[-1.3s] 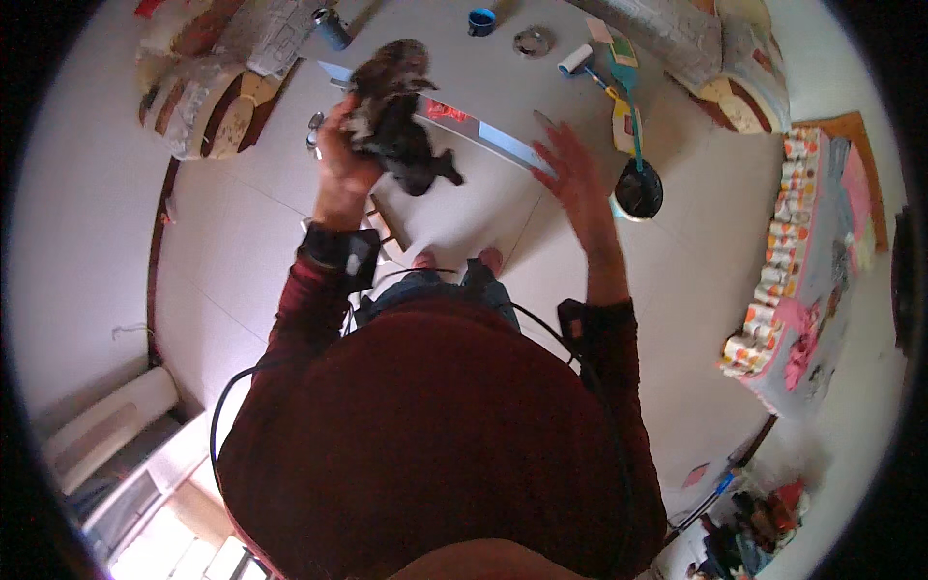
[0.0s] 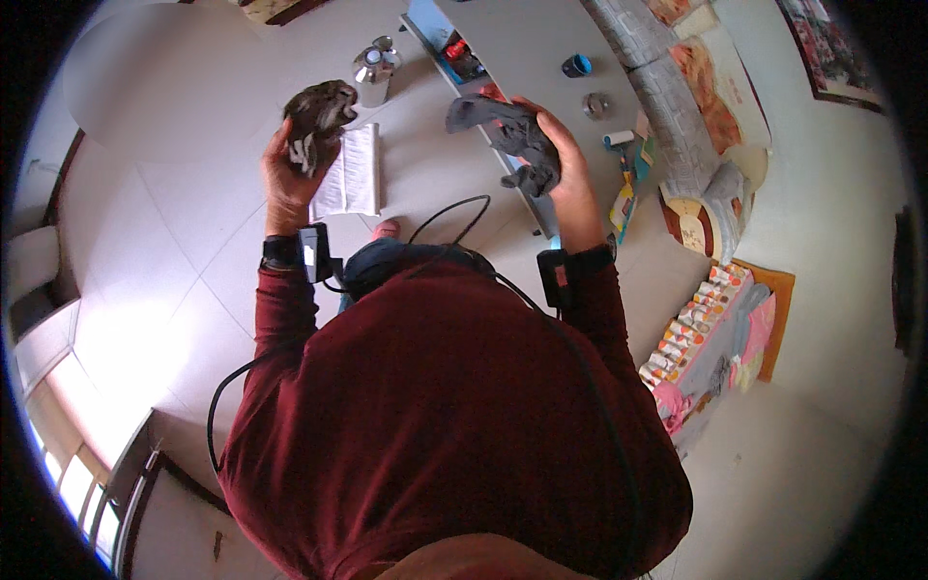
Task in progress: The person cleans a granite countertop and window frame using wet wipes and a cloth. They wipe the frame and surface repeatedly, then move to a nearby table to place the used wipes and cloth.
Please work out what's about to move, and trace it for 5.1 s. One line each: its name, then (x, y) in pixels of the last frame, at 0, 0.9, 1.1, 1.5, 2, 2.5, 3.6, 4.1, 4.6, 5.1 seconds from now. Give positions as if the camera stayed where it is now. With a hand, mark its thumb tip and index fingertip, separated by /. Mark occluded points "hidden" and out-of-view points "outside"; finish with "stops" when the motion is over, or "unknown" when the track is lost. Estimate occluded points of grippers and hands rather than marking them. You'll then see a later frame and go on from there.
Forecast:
dark gray cloth: (513, 138) (480, 67) (511, 42) (598, 24) (575, 74) (575, 74) (543, 85) (530, 85) (543, 82) (574, 50)
crumpled gray-brown wipe: (318, 117) (470, 102) (491, 81) (560, 44) (540, 92) stops
left hand: (287, 123)/(312, 106) (481, 81)/(500, 85) (527, 75)/(530, 74) (455, 48)/(468, 47) (340, 56)/(399, 36) (278, 99)/(336, 56) (312, 118)/(309, 116) (326, 195)/(328, 175) (343, 147)/(330, 135) (490, 44)/(488, 49)
right hand: (542, 116)/(520, 102) (492, 96)/(496, 82) (524, 76)/(534, 62) (596, 40)/(604, 32) (644, 28)/(580, 2) (530, 35)/(486, 40) (540, 111)/(538, 111) (533, 101)/(535, 103) (546, 101)/(547, 102) (593, 56)/(589, 54)

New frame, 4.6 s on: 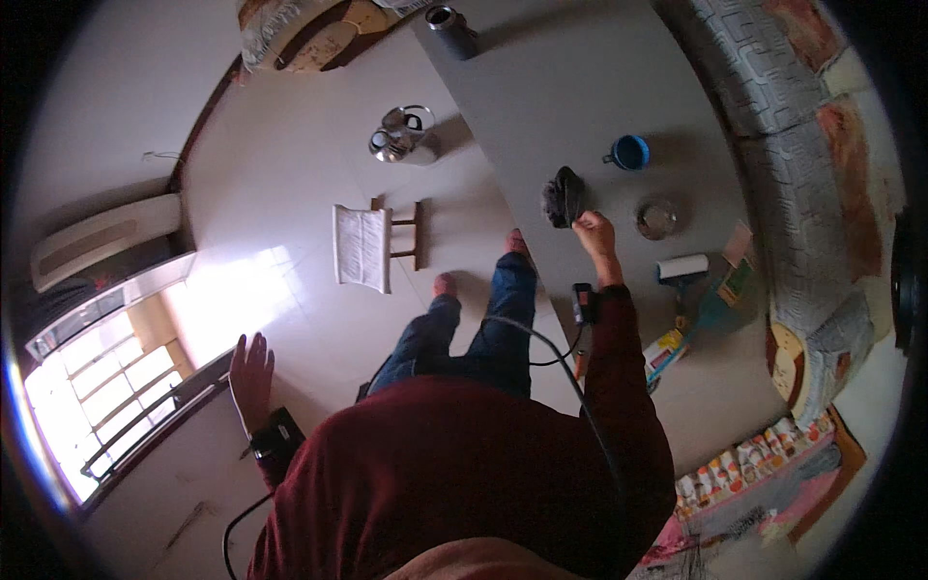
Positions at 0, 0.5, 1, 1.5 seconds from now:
dark gray cloth: (566, 194) (497, 222) (294, 249) (280, 291)
left hand: (238, 358)/(243, 335) (344, 251)/(383, 224) (294, 223)/(315, 214) (280, 260)/(308, 242)
right hand: (576, 217)/(578, 217) (540, 227)/(539, 221) (357, 266)/(315, 246) (330, 289)/(331, 267)

